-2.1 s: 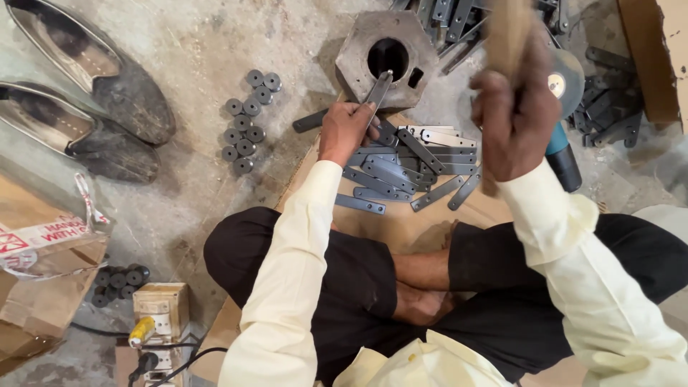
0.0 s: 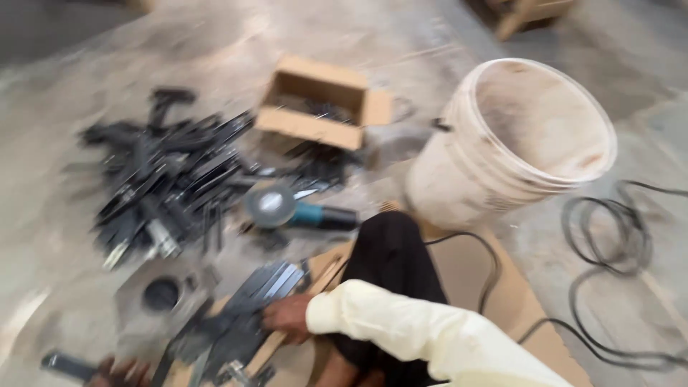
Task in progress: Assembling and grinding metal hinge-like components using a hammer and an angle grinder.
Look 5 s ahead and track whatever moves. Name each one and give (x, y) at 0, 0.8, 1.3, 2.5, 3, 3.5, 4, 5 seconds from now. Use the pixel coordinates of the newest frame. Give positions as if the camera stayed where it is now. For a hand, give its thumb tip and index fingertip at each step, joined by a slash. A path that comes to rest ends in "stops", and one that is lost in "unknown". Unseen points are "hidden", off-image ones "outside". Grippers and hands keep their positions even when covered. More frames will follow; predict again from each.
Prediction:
wooden-handled hammer: (282, 331) (273, 371) stops
metal hinge strip with pin: hidden outside outside (169, 352) (201, 341) (195, 325) (204, 324) (206, 322)
round metal washer: hidden hidden hidden (188, 311) (192, 313) (190, 304) (200, 304) (199, 302)
flat metal strip with holes: (254, 308) (254, 308) (254, 308) (254, 308) (254, 308) (254, 308) (252, 307) (238, 305)
right hand: (285, 343)/(271, 329) outside (157, 380)/(146, 367) (202, 306)/(187, 295) (201, 318)/(192, 300) (231, 299)/(227, 290) (252, 307)/(250, 301) (228, 289)/(220, 306)

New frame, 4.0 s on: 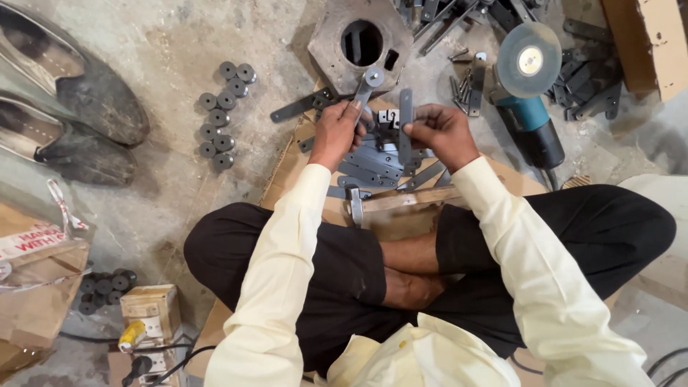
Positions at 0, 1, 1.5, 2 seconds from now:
flat metal strip with holes: (405, 126) (409, 114) (391, 106) (389, 100)
right hand: (408, 127)/(408, 120) (422, 90)/(394, 97) (391, 90)/(388, 99) (385, 85)/(389, 86)

